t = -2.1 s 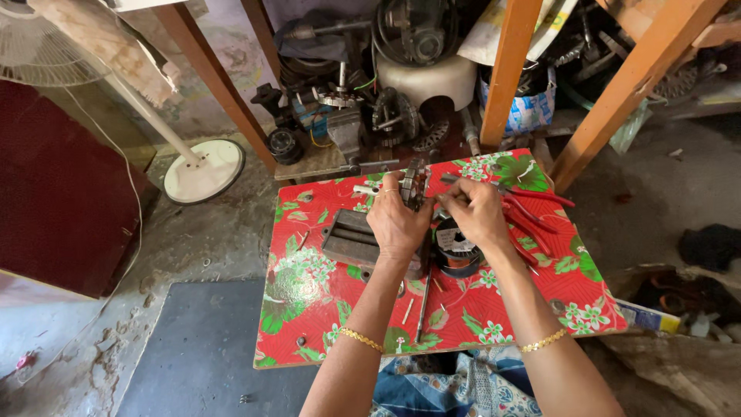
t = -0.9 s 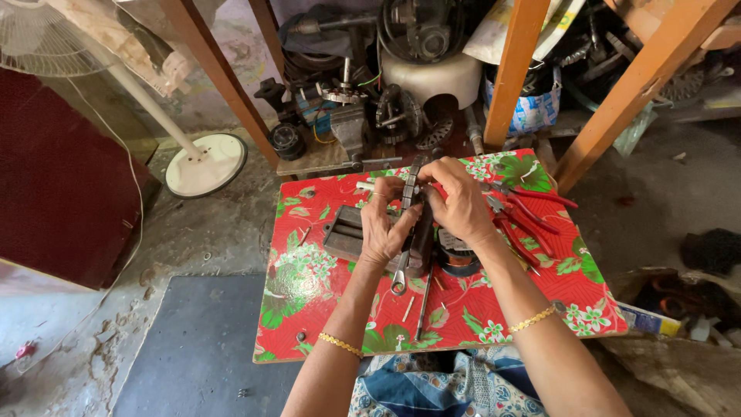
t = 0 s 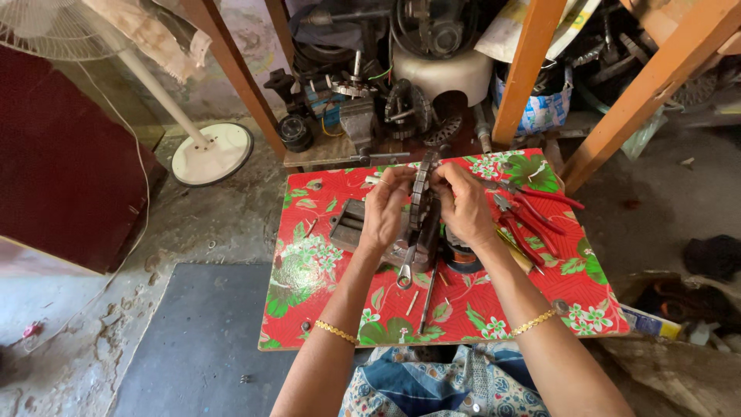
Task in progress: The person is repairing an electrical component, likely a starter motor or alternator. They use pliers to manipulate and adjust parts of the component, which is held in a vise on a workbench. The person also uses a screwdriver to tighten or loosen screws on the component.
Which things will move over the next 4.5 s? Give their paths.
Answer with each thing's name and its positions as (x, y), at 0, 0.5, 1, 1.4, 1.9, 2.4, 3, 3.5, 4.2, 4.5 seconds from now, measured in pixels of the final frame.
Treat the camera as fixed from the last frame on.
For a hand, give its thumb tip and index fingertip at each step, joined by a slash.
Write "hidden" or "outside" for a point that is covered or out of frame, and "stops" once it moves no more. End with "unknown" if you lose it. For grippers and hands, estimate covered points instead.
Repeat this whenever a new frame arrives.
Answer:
thin copper wire strand: hidden hidden hidden hidden hidden (444, 190) (440, 199) (435, 190) (429, 177) (427, 179)
left hand: (405, 184)/(413, 170) (409, 175)/(413, 171) (410, 178)/(413, 181) (405, 175)/(409, 179) (405, 176)/(406, 181) (414, 177)/(415, 177) (439, 211)/(455, 189) (438, 202)/(441, 199) (423, 153)/(418, 158) (415, 154)/(410, 161)
right hand: (441, 187)/(439, 178) (440, 186)/(438, 177) (438, 190)/(436, 180) (431, 194)/(433, 186) (456, 173)/(464, 162) (452, 192)/(451, 192) (452, 206)/(452, 200) (465, 201)/(457, 182) (436, 189)/(435, 183) (436, 192)/(434, 186)

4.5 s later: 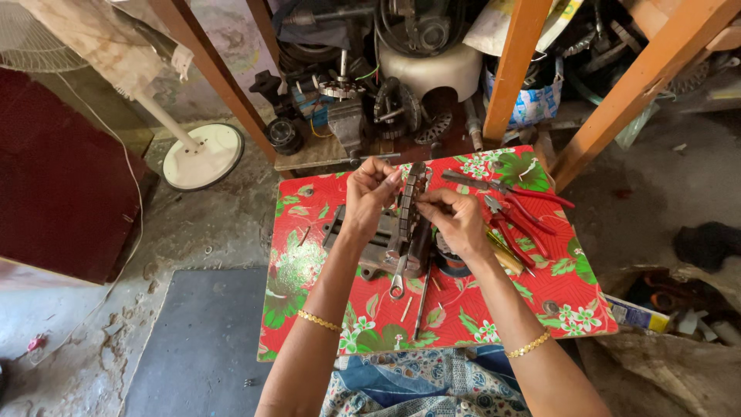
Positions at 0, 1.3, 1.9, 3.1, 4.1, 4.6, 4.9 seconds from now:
thin copper wire strand: (411, 195) hidden (418, 205) (408, 177) (414, 196) (417, 206) (416, 190)
left hand: (398, 171)/(392, 178) (432, 229)/(445, 209) (415, 208)/(421, 210) (390, 169)/(392, 174) (427, 239)/(435, 223) (412, 197)/(415, 202) (409, 174)/(404, 184)
right hand: (421, 207)/(418, 200) (446, 243)/(451, 249) (424, 214)/(419, 206) (428, 181)/(432, 191) (452, 217)/(455, 226) (422, 214)/(421, 205) (420, 204)/(423, 199)

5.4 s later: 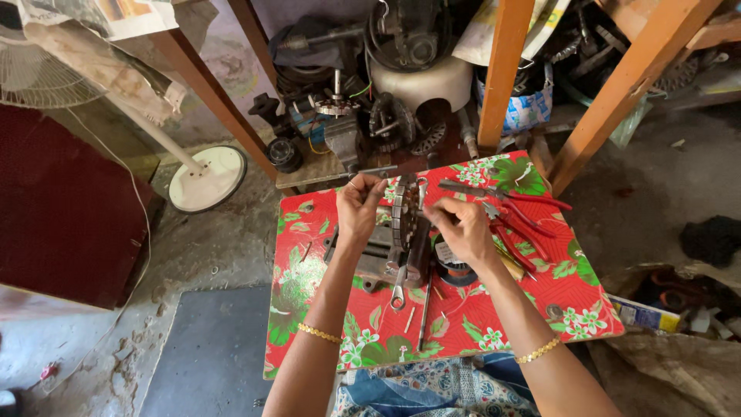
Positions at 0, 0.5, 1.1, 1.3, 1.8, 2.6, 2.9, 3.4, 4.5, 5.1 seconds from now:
black spool of copper wire: (454, 262) (454, 262) (454, 262) (454, 262) (459, 279) (460, 278) (448, 280) (468, 279) (429, 265) (429, 265)
thin copper wire strand: (408, 199) (423, 211) hidden hidden hidden hidden hidden hidden hidden hidden
left hand: (384, 183)/(383, 188) (384, 185)/(381, 184) (414, 198)/(404, 178) (411, 198)/(403, 179) stops
right hand: (426, 211)/(429, 218) (458, 221)/(460, 234) (420, 305)/(434, 314) (413, 328)/(430, 339) (448, 236)/(450, 251) (442, 197)/(423, 184) (514, 221)/(516, 205) (479, 274)/(475, 242) (474, 259)/(463, 261) (524, 279)/(510, 249)

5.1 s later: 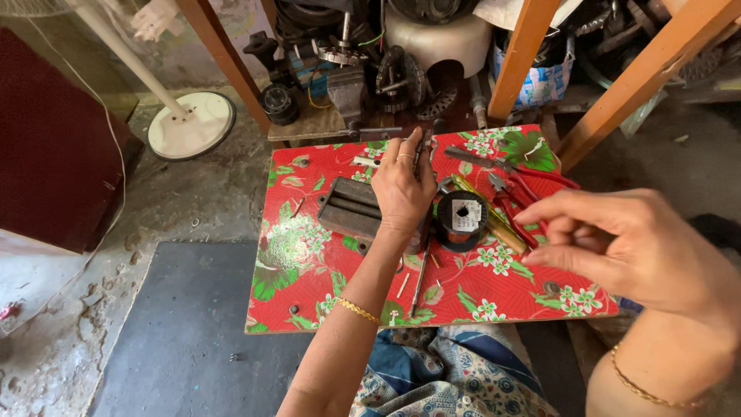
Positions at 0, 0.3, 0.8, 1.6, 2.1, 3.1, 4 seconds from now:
thin copper wire strand: hidden (591, 200) hidden hidden (571, 142) hidden hidden
right hand: (551, 245)/(540, 211) (611, 264)/(616, 203) (480, 174)/(473, 148) (517, 208)/(516, 188) (634, 170)/(658, 137) (437, 166)/(438, 164) (443, 176)/(441, 181)

